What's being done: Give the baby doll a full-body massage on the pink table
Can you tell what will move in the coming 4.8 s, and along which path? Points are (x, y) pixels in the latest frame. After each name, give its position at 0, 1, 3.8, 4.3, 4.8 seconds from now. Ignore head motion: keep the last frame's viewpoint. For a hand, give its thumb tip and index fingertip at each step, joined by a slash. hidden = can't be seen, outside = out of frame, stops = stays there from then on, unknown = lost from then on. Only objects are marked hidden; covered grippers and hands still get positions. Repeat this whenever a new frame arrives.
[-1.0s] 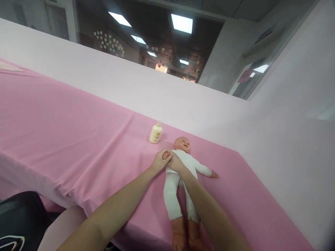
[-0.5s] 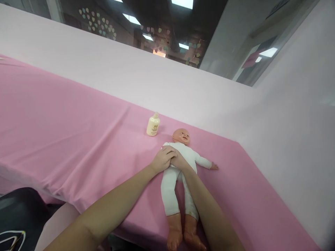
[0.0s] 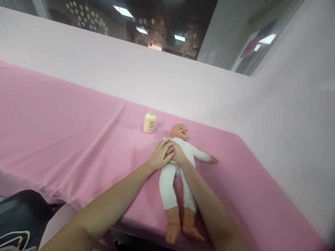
left hand: (171, 152)/(175, 144) (167, 143)/(166, 141) (175, 196)/(164, 198) unknown

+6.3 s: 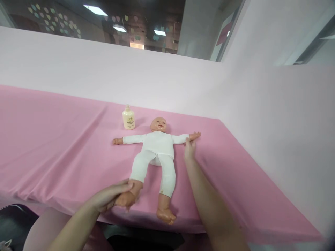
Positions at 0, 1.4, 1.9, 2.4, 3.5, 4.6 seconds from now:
left hand: (134, 180)/(139, 185) (144, 148)/(148, 154) unknown
right hand: (187, 136)/(195, 131) (168, 143)/(166, 136) (185, 135)/(192, 130) (174, 138)/(178, 131) (174, 138)/(177, 132) (167, 144)/(167, 137)

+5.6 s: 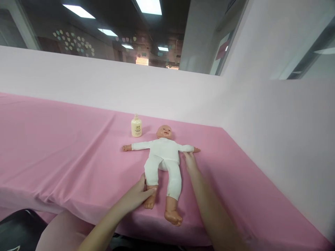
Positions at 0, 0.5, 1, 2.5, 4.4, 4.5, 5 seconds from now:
baby doll in white outfit: (164, 158) (162, 158) (161, 157) (159, 154) (160, 155) (157, 154) (160, 154)
left hand: (155, 185)/(153, 175) (133, 146)/(138, 149) (138, 137)/(135, 135) (147, 138)/(146, 134) (142, 134)/(141, 133) (145, 134)/(144, 134) (153, 141)/(154, 140)

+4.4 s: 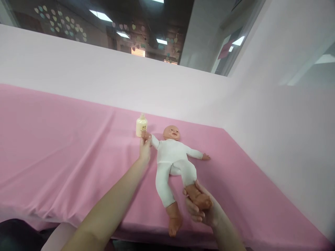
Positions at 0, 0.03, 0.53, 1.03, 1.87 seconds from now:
left hand: (150, 136)/(149, 135) (154, 137)/(152, 136) (162, 144)/(163, 143) (157, 141)/(155, 137) (143, 136)/(143, 136)

